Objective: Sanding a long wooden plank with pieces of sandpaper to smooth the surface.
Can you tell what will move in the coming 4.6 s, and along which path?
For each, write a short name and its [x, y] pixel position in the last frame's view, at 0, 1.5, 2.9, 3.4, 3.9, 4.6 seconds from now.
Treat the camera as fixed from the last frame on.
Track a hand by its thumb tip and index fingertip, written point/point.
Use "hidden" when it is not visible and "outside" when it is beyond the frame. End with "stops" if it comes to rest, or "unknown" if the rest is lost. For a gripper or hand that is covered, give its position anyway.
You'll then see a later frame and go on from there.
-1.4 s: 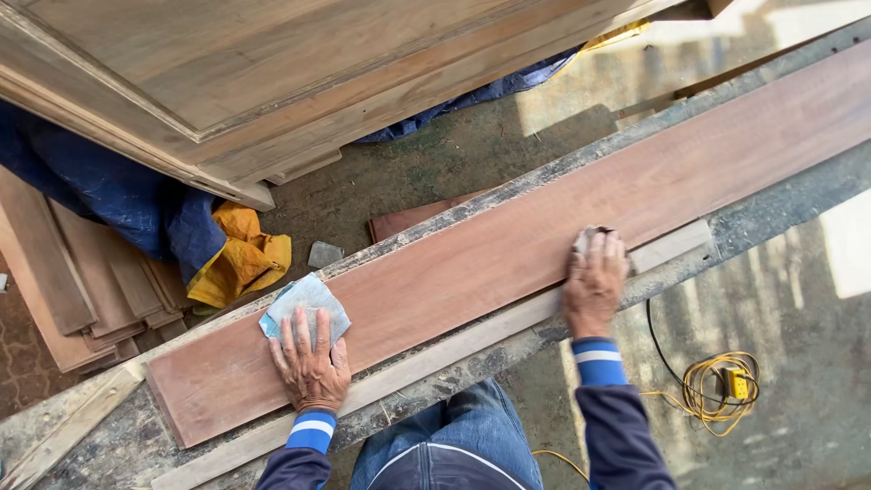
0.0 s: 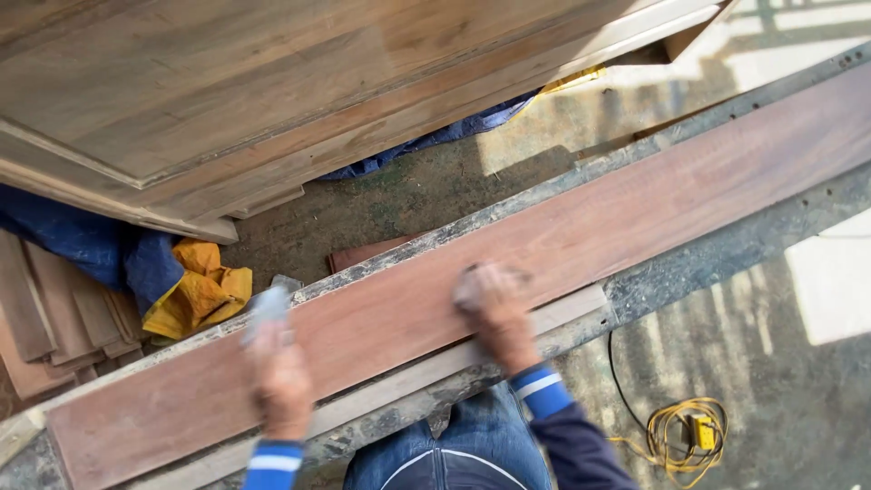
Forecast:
light blue sandpaper sheet: [268, 316] [441, 317] [446, 287] [446, 287] [444, 287] [461, 281]
worn gray-brown sandpaper piece: [486, 286] [574, 243] [512, 298] [553, 271] [552, 267] [710, 194]
left hand: [288, 347]/[278, 325] [423, 302]/[412, 293] [461, 313]/[471, 276] [465, 315]/[471, 277] [462, 315]/[470, 275] [481, 309]/[487, 270]
right hand: [475, 304]/[480, 269] [549, 261]/[559, 232] [519, 313]/[508, 284] [559, 280]/[556, 246] [546, 282]/[538, 257] [685, 200]/[691, 179]

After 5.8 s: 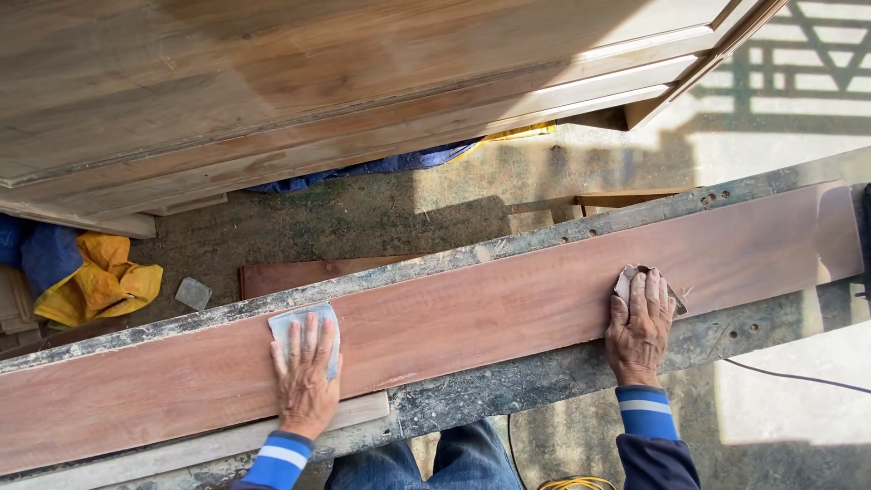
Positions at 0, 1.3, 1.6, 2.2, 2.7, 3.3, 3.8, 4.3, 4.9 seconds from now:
light blue sandpaper sheet: [305, 339] [330, 327] [330, 325] [328, 321] [329, 322] [329, 318] [330, 320] [330, 321] [333, 328]
worn gray-brown sandpaper piece: [646, 290] [420, 316] [620, 258] [657, 310] [559, 330] [658, 302] [686, 293] [690, 277] [638, 257]
left hand: [339, 355]/[332, 319] [357, 349]/[354, 311] stops
right hand: [615, 297]/[638, 272] [416, 328]/[417, 292] [593, 257]/[619, 238] [637, 310]/[654, 292] [543, 334]/[552, 312] [635, 300]/[649, 284] [657, 289]/[677, 272] [643, 275]/[669, 259] [613, 258]/[638, 237]

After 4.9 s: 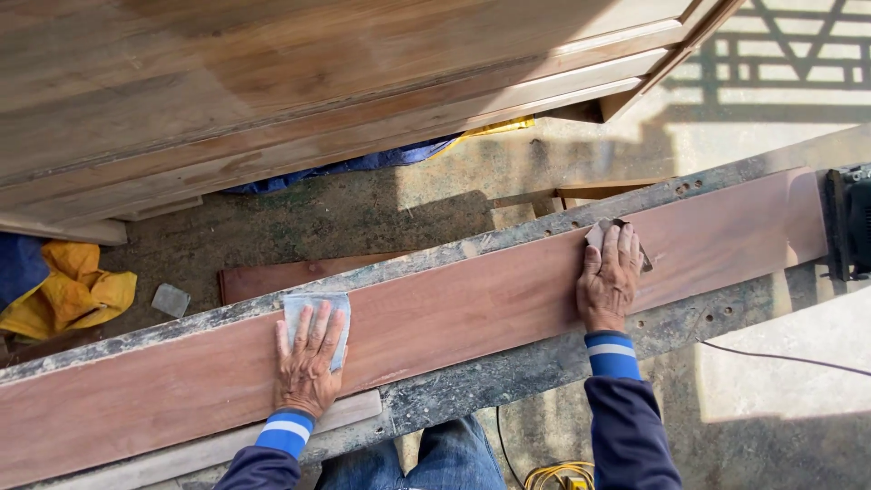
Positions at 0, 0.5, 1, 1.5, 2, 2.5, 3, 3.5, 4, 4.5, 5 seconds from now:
light blue sandpaper sheet: [316, 328] [316, 327] [314, 323] [313, 329] [283, 363] [105, 415] [115, 409] [98, 413] [134, 398] [249, 369] [449, 301]
worn gray-brown sandpaper piece: [615, 245] [536, 319] [477, 351] [436, 353] [378, 366] [158, 413] [184, 427] [383, 352] [263, 355] [548, 259] [563, 277]
left hand: [343, 348]/[339, 310] [343, 355]/[341, 312] [342, 354]/[337, 308] [326, 361]/[333, 319] [318, 387]/[287, 348] [155, 406]/[96, 399] [157, 403]/[104, 397] [139, 401]/[89, 395] [173, 372]/[124, 375] [302, 346]/[254, 356] [469, 314]/[448, 286]
right hand: [591, 247]/[614, 225] [517, 332]/[536, 304] [454, 361]/[475, 334] [418, 365]/[433, 335] [374, 395]/[360, 359] [182, 446]/[147, 431] [203, 456]/[161, 448] [400, 375]/[369, 359] [276, 373]/[245, 359] [545, 280]/[540, 250] [555, 297]/[556, 265]

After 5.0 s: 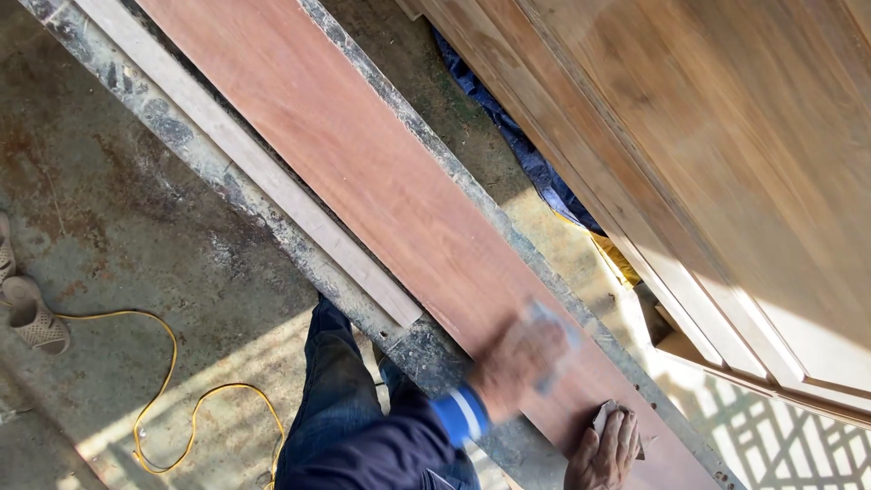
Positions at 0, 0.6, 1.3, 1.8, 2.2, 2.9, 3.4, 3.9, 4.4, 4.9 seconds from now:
light blue sandpaper sheet: [547, 343] [509, 317] outside outside outside outside outside outside outside outside
worn gray-brown sandpaper piece: [614, 427] [605, 423] [208, 59] [227, 97] outside outside outside [257, 25] [287, 55] outside
left hand: [544, 367]/[568, 338] [507, 356]/[529, 323] outside outside outside outside outside outside outside outside
right hand: [591, 431]/[617, 415] [584, 422]/[591, 420] [194, 94]/[180, 45] [135, 3]/outside [152, 10]/outside outside outside [250, 60]/[237, 3] [275, 87]/[271, 36] [229, 25]/outside

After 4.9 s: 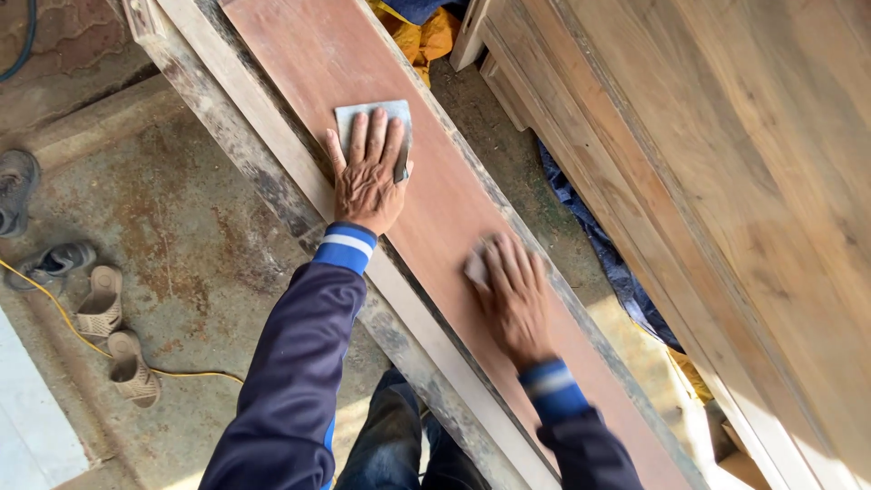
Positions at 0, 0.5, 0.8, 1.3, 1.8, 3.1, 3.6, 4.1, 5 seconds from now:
light blue sandpaper sheet: [374, 137] [628, 443] [466, 252] [484, 297] [589, 454] [435, 247] stops
worn gray-brown sandpaper piece: [498, 261] outside outside outside outside [505, 355] [512, 356] [544, 408] [537, 300]
left hand: [410, 163]/[399, 119] [627, 463]/[647, 439] [505, 274]/[481, 234] [513, 314]/[486, 277] [592, 472]/[607, 443] [469, 276]/[456, 234] stops
right hand: [478, 282]/[489, 244] outside outside outside outside [482, 381]/[494, 343] [487, 371]/[503, 336] [518, 425]/[532, 389] [514, 317]/[531, 281]

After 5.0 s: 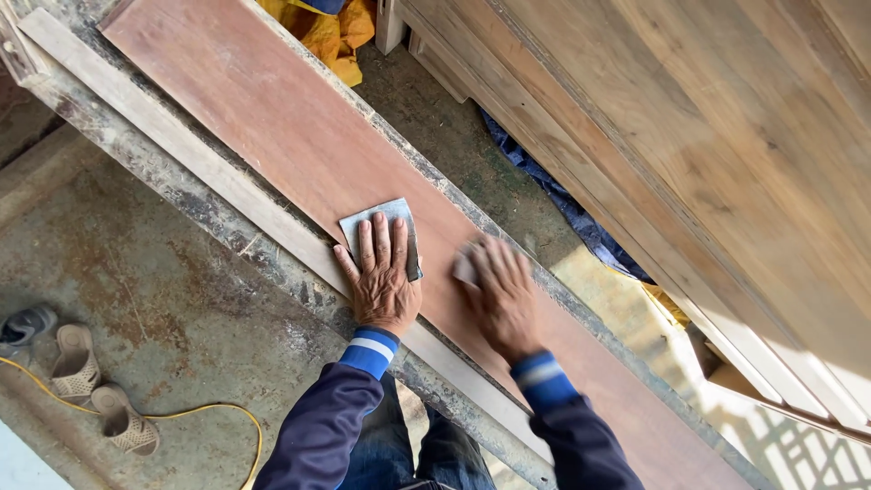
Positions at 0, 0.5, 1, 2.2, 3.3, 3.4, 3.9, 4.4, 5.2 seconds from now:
light blue sandpaper sheet: [381, 238] [379, 241] [382, 238] [523, 314] [417, 269] [377, 257] [304, 149] [179, 24] [178, 23]
worn gray-brown sandpaper piece: [486, 263] [468, 226] [459, 230] [680, 463] hidden hidden [435, 311] [367, 254] [362, 247]
left hand: [416, 258]/[398, 219] [416, 260]/[397, 221] [416, 263]/[398, 218] [534, 332]/[536, 304] [444, 279]/[436, 249] [415, 263]/[393, 234] [338, 175]/[322, 132] [224, 55]/[198, 2] [220, 57]/[197, 1]
right hand: [468, 284]/[477, 246] [447, 246]/[461, 212] [442, 250]/[453, 214] [661, 465]/[683, 447] [660, 439]/[678, 420] [648, 424]/[665, 405] [417, 333]/[423, 297] [355, 280]/[354, 237] [345, 274]/[349, 234]

